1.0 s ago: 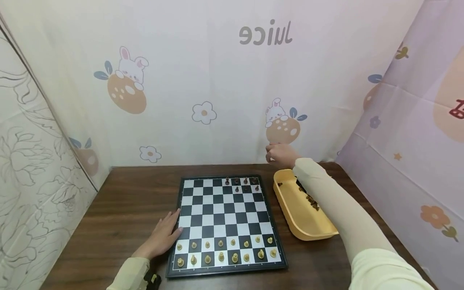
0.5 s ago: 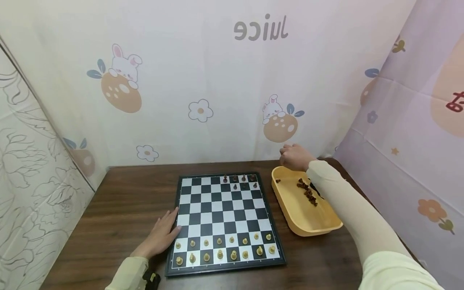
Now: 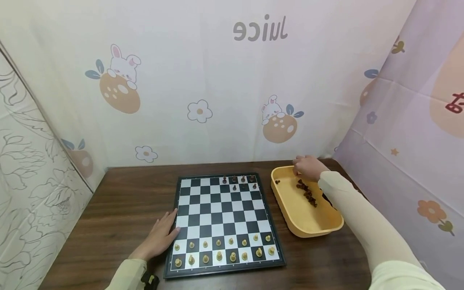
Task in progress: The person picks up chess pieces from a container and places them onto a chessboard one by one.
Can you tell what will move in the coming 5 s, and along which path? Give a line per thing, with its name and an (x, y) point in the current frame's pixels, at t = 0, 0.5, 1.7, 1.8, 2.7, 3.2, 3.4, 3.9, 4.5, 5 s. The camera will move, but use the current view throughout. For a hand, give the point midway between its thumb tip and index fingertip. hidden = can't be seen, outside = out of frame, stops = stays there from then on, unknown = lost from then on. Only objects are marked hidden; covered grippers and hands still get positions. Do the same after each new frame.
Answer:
dark brown chess knight: (300, 186) (300, 186) (298, 184) (298, 184) (288, 175) (279, 169) (274, 167) (252, 165) (233, 167) (219, 171)
right hand: (305, 178) (309, 186) (308, 186) (307, 185) (297, 177) (288, 170) (284, 167) (260, 165) (241, 169) (227, 174)

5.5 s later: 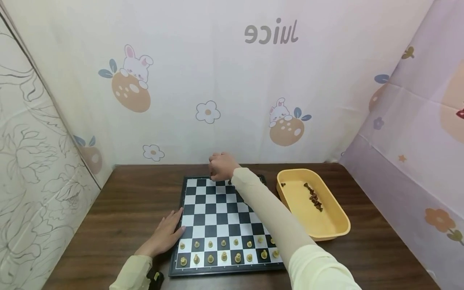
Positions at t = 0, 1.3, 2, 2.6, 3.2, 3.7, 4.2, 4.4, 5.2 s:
dark brown chess knight: (212, 173) (201, 180) stops
right hand: (219, 176) (212, 176) (249, 159) (283, 163) (312, 178) (320, 189) (320, 195) stops

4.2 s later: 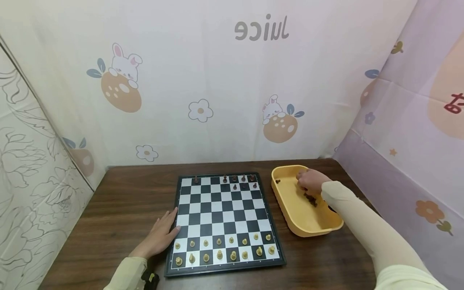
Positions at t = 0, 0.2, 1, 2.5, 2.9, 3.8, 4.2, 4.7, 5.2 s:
dark brown chess bishop: (307, 195) (307, 195) (306, 190) (283, 171) (270, 168) (250, 166) (242, 165) (230, 169) (217, 172)
right hand: (314, 191) (313, 192) (313, 190) (292, 169) (278, 166) (257, 164) (248, 163) (236, 166) (226, 170)

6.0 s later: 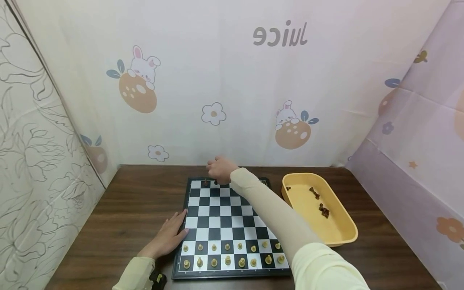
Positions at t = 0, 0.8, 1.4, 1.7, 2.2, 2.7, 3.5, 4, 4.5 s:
right hand: (222, 178) (224, 178) (252, 165) (266, 167) (287, 168) (311, 176) (322, 188) stops

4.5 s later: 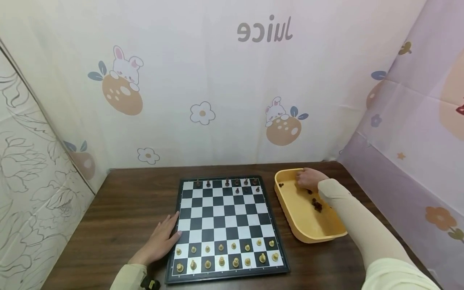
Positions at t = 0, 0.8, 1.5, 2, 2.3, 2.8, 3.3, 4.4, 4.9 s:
dark brown chess queen: (304, 186) (305, 186) (304, 187) (301, 185) (299, 182) (292, 176) (280, 169) (240, 168) (226, 173)
right hand: (314, 186) (314, 186) (312, 186) (310, 183) (308, 180) (301, 176) (290, 168) (249, 168) (236, 172)

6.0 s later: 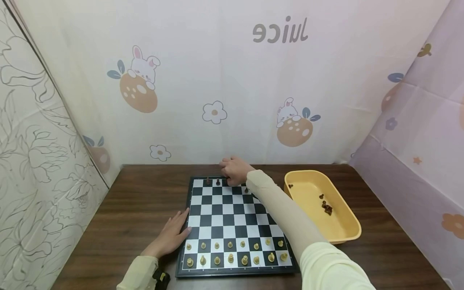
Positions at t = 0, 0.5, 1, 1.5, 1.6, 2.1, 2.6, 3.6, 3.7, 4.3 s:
right hand: (235, 180) (247, 173) (271, 166) (292, 167) (297, 169) (319, 183) (331, 195) (333, 196) (333, 196) (333, 187)

